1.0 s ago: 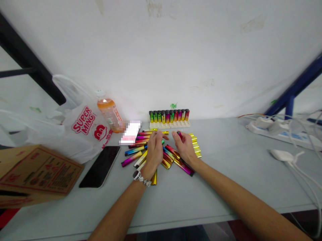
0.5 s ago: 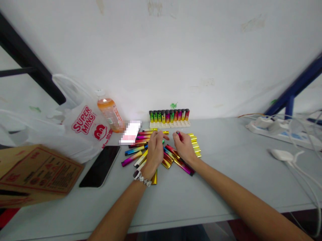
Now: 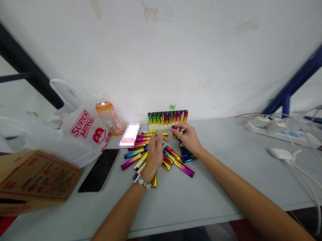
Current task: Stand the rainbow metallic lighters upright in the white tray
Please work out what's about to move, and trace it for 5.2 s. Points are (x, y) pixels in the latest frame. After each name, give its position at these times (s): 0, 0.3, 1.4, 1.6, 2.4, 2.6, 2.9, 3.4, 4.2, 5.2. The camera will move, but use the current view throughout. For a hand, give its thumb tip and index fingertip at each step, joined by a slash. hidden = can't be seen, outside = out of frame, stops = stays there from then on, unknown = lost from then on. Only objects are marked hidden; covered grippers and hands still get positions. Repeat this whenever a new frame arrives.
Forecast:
magenta-gold metallic lighter: (176, 130) (175, 118) stops
green-gold metallic lighter: (191, 137) (191, 137) (191, 137) (191, 137) (172, 133) (169, 131) (169, 139) (167, 144) (165, 144) (177, 139)
left hand: (160, 133)/(167, 142) (162, 133)/(169, 143) (163, 134)/(169, 142) (166, 135)/(171, 144) (162, 134)/(163, 137) (165, 133)/(162, 130) (172, 135)/(175, 134) (171, 142)/(169, 131) (171, 141)/(167, 130) (173, 140)/(170, 128)
right hand: (172, 130)/(173, 128) (177, 118)/(178, 116) (180, 126)/(178, 122) (179, 138)/(181, 136) (174, 135)/(172, 133) (170, 134)/(169, 131) (171, 141)/(170, 139) (177, 141)/(175, 140) (176, 144)/(175, 143) (172, 139)/(176, 141)

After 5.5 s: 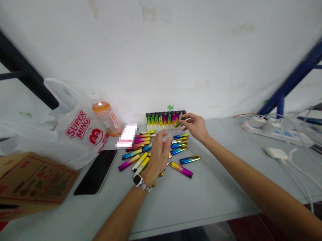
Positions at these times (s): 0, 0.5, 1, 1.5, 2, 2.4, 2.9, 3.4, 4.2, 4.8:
blue-gold metallic lighter: (181, 137) (181, 137) (181, 137) (180, 134) (169, 141) (165, 142) (161, 143) (160, 143) (171, 141) (184, 118)
left hand: (169, 138)/(168, 131) (170, 137)/(173, 136) (170, 138)/(172, 136) (168, 137)/(170, 135) (158, 133)/(169, 135) (162, 132)/(170, 146) (160, 135)/(165, 149) (159, 134)/(165, 150) (166, 136)/(172, 141) (176, 143)/(173, 140)
right hand: (179, 121)/(181, 118) (178, 116)/(177, 116) (182, 127)/(178, 120) (183, 137)/(181, 133) (165, 147)/(172, 150) (172, 143)/(171, 143) (171, 144)/(172, 149) (171, 144)/(173, 150) (172, 140)/(171, 138) (183, 117)/(181, 116)

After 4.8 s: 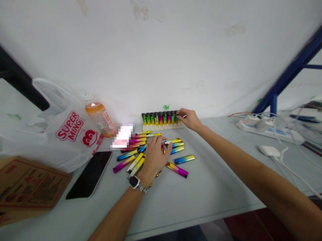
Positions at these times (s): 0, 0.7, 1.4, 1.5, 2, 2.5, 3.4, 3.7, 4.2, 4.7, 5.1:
blue-gold metallic lighter: (174, 141) (174, 141) (169, 141) (168, 142) (162, 137) (161, 139) (161, 139) (161, 139) (162, 140) (166, 142) (183, 120)
left hand: (170, 143)/(168, 141) (170, 144)/(168, 143) (161, 142)/(163, 142) (159, 141)/(161, 141) (168, 137)/(169, 136) (161, 130)/(168, 141) (158, 130)/(165, 147) (159, 131)/(165, 147) (161, 134)/(164, 147) (161, 134)/(170, 148) (172, 141)/(172, 140)
right hand: (178, 117)/(176, 116) (180, 117)/(176, 113) (173, 143)/(171, 141) (173, 143)/(172, 139) (165, 142)/(165, 146) (172, 140)/(173, 146) (171, 141)/(172, 147) (171, 141)/(172, 148) (170, 142)/(171, 147) (169, 139)/(169, 137) (185, 118)/(186, 116)

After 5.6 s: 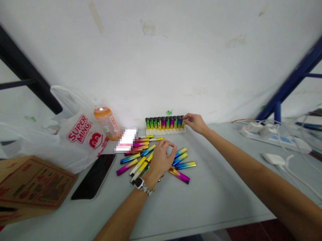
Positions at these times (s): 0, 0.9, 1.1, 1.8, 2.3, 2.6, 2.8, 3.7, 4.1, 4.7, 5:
blue-gold metallic lighter: (181, 151) (181, 151) (175, 152) (172, 142) (162, 143) (154, 143) (154, 144) (158, 147) (159, 148) (153, 141) (151, 126)
blue-gold metallic lighter: (181, 158) (181, 158) (177, 155) (170, 152) stops
blue-gold metallic lighter: (186, 165) (186, 165) (179, 159) (174, 156) stops
left hand: (175, 147)/(175, 148) (169, 146)/(173, 148) (168, 146)/(172, 147) (165, 144)/(167, 143) (166, 140)/(168, 140) (162, 138)/(162, 144) unknown
right hand: (184, 121)/(182, 120) (174, 161)/(173, 153) (171, 157)/(172, 151) (172, 143)/(172, 141) (165, 148)/(163, 149) (172, 142)/(172, 147) (171, 144)/(171, 150) (169, 145)/(170, 152) (167, 147)/(168, 153) (158, 138)/(159, 136) (154, 123)/(153, 122)

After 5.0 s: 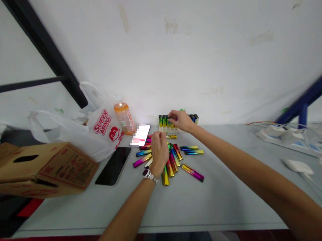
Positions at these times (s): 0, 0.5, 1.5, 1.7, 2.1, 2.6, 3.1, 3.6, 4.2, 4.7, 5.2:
blue-gold metallic lighter: (189, 147) (189, 147) (189, 147) (191, 149) (188, 139) (186, 134) (185, 137) (180, 143) (180, 144) (180, 144) (182, 138)
left hand: (162, 133)/(164, 136) (163, 134)/(167, 139) (173, 137)/(175, 142) (177, 139)/(179, 145) (177, 138)/(177, 143) (178, 136)/(177, 136) (182, 137)/(185, 139) (183, 141)/(178, 151) (187, 140)/(178, 152) (183, 142)/(182, 151) (179, 138)/(182, 145)
right hand: (170, 120)/(168, 118) (169, 121)/(168, 120) (187, 144)/(185, 139) (188, 154)/(186, 147) (185, 141)/(186, 138) (183, 138)/(184, 135) (183, 143)/(181, 141) (186, 141)/(187, 147) (185, 142)/(186, 148) (185, 142)/(185, 148) (178, 139)/(182, 142)

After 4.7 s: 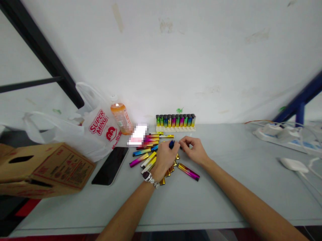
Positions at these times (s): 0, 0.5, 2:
blue-gold metallic lighter: (172, 144) (175, 137) (161, 122)
left hand: (178, 142)/(176, 151) (174, 138)/(177, 145) (166, 140)/(168, 142)
right hand: (179, 142)/(180, 148) (173, 138)/(177, 142) (160, 120)/(161, 119)

